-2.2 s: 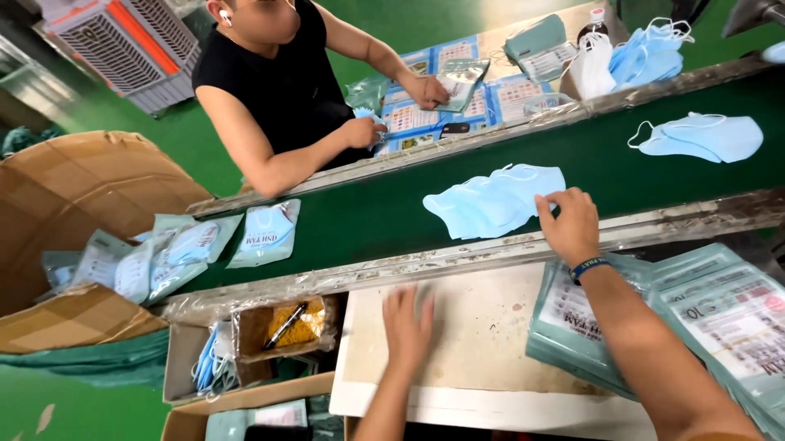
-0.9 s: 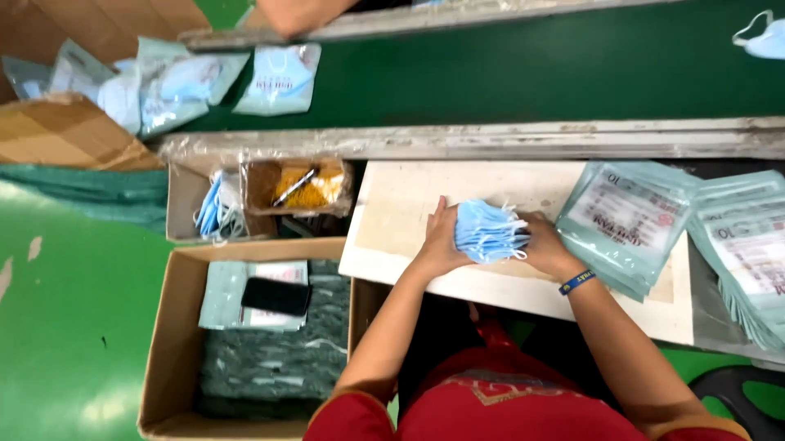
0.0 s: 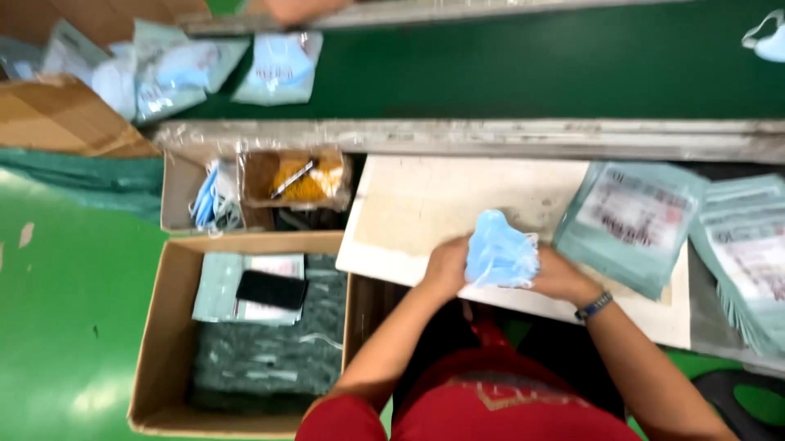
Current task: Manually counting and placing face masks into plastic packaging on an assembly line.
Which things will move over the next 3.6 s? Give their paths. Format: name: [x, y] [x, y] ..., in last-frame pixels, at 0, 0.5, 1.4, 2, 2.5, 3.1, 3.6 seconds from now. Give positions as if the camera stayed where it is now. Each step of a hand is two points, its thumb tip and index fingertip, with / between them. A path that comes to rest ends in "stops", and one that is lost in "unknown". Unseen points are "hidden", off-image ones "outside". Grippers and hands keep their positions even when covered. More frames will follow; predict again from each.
stack of blue face masks: [500, 251] [524, 252] [580, 323] [558, 265] [553, 243] [580, 261] [591, 313]
teal printed plastic pouch: [629, 222] [629, 222] [647, 203] [623, 254] [629, 229] [591, 266] [601, 312]
left hand: [477, 258]/[480, 231] [504, 275]/[509, 243] [582, 325]/[605, 285] [553, 260]/[557, 246] [546, 243]/[546, 230] [545, 264]/[567, 267] [552, 309]/[566, 287]
right hand: [512, 269]/[509, 242] [530, 279]/[525, 268] [628, 245]/[631, 230] [611, 244]/[599, 229] [555, 252]/[563, 218] [536, 299]/[527, 266] [555, 317]/[540, 294]

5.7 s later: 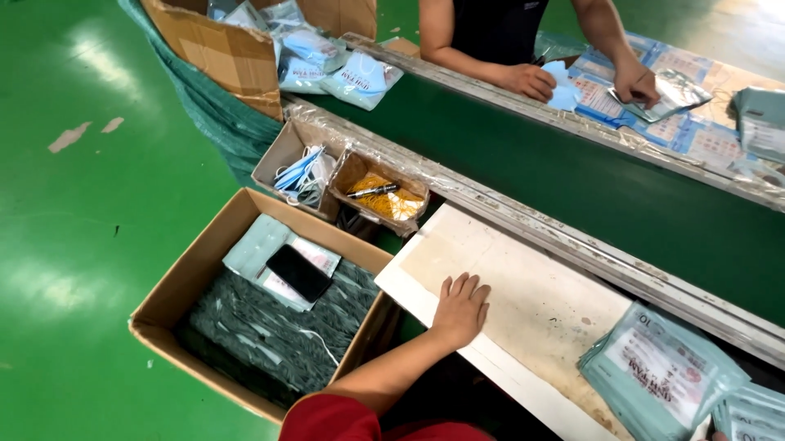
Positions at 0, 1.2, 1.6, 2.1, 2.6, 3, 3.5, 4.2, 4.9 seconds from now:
stack of blue face masks: outside outside outside [734, 238] [756, 231] outside [613, 321] [533, 344] [552, 361]
left hand: [485, 308]/[486, 288] [478, 327]/[481, 306] [476, 330]/[478, 310] [494, 326]/[494, 305] [659, 232]/[635, 199] [735, 261]/[723, 224] [543, 332]/[553, 291] [493, 365]/[510, 305] [500, 375]/[517, 343]
right hand: [700, 426]/[701, 415] outside outside [684, 275]/[714, 289] [695, 267]/[743, 264] [741, 268]/outside [576, 360]/[600, 308] [503, 368]/[536, 324] [524, 384]/[553, 352]

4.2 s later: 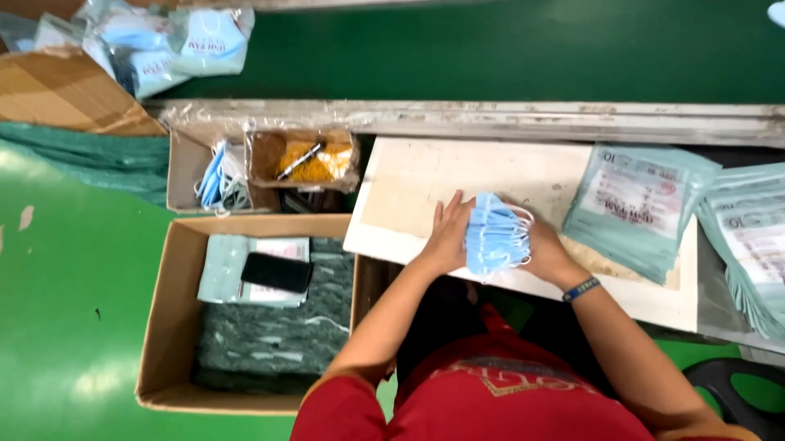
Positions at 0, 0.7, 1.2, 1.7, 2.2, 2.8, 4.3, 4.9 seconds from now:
stack of blue face masks: [497, 234] [515, 249] [562, 227] [498, 238] [581, 320] [568, 242] [586, 215] [591, 272]
teal printed plastic pouch: [635, 205] [635, 205] [635, 205] [626, 193] [622, 203] [632, 251] [600, 211] [587, 267]
left hand: [490, 260]/[478, 199] [499, 265]/[500, 230] [512, 294]/[521, 221] [492, 245]/[499, 221] [563, 316]/[576, 305] [553, 243]/[558, 229] [553, 249]/[563, 232] [559, 267]/[563, 253]
right hand: [500, 257]/[509, 204] [522, 262]/[534, 220] [530, 266]/[533, 247] [619, 246]/[620, 230] [619, 243]/[622, 226] [617, 227]/[602, 217] [550, 277]/[547, 234] [585, 259]/[586, 241]

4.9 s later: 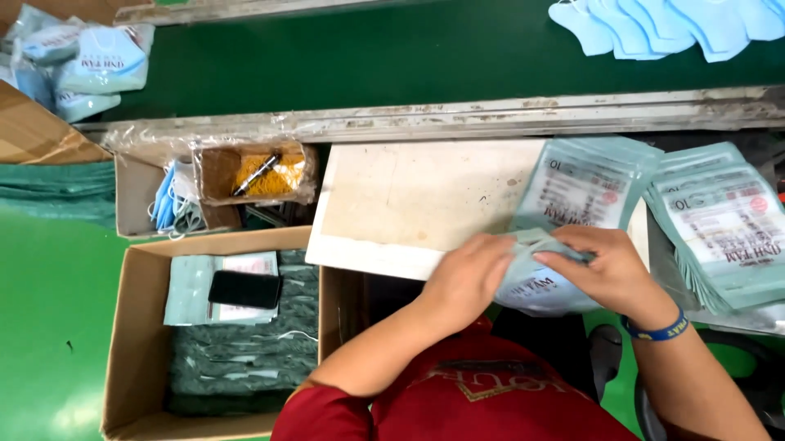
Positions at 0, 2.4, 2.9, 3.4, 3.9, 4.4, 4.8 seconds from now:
stack of blue face masks: hidden hidden hidden outside [734, 21] [526, 57] [517, 52]
left hand: [514, 276]/[517, 260] [385, 201]/[369, 180] [384, 199]/[372, 184] [383, 216]/[377, 202] [387, 240]/[381, 227] [446, 174]/[432, 143] [540, 54]/[496, 43]

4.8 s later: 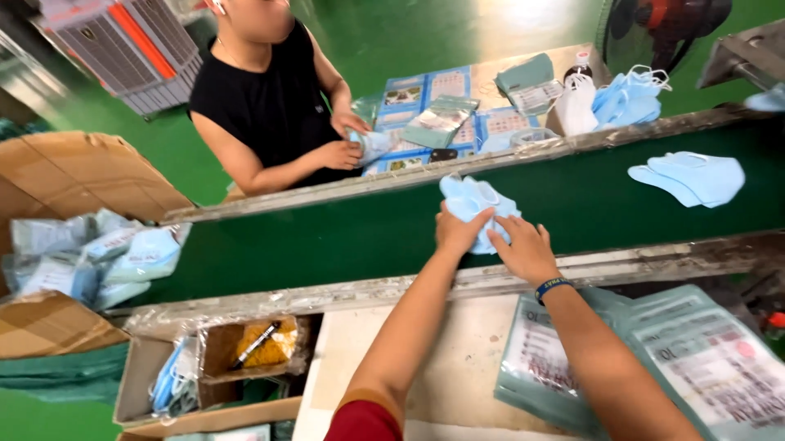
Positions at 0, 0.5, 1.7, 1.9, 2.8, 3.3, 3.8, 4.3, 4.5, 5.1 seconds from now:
stack of blue face masks: [481, 208] [461, 294] [454, 388] [456, 396] [422, 379] outside outside [495, 362] [494, 359] outside
teal printed plastic pouch: [543, 358] [543, 358] [543, 358] [543, 358] [539, 322] [540, 325] [549, 371] [503, 366] [495, 360] [495, 440]
left hand: [491, 213]/[460, 205] [453, 325]/[440, 269] [439, 409]/[429, 361] [439, 405]/[431, 361] [424, 405]/[433, 371] outside outside/[514, 434] [482, 369]/[481, 363] [478, 377]/[479, 367] outside/[495, 437]
right hand: [492, 237]/[503, 219] [490, 313]/[478, 293] [455, 397]/[459, 373] [452, 415]/[450, 386] [554, 376]/[551, 363] [551, 387]/[552, 380] [538, 361]/[526, 355] [483, 395]/[477, 356] [477, 407]/[474, 364] outside/[499, 423]

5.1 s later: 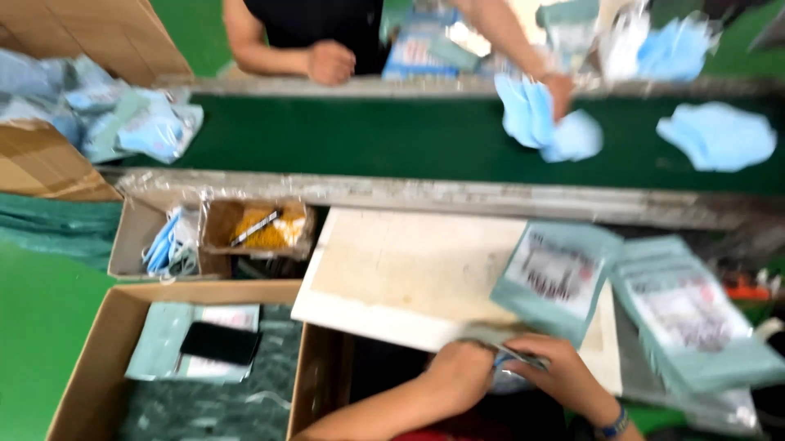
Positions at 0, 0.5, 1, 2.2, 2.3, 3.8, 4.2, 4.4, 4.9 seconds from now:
stack of blue face masks: [510, 372] [514, 383] [529, 384] [420, 226] [209, 131] hidden hidden hidden hidden
teal printed plastic pouch: [513, 363] [516, 379] [531, 380] [411, 225] [196, 138] hidden hidden hidden hidden
stack of blue face masks: [719, 136] [719, 136] [719, 136] hidden hidden [637, 137] [545, 137] [546, 138] [528, 162]
left hand: [495, 370]/[495, 364] [504, 358]/[500, 351] [510, 363]/[495, 359] [351, 240]/[364, 232] [211, 220]/[224, 202] [387, 292]/[380, 278] [460, 209]/[447, 189] [495, 162]/[465, 152] [515, 197]/[506, 166]
right hand: [506, 375]/[502, 352] [524, 354]/[529, 355] [557, 355]/[554, 350] [612, 257]/[608, 247] [606, 247]/[604, 237] [654, 153]/[678, 147] [552, 167]/[572, 158] [561, 159]/[593, 145] [564, 166]/[571, 156]

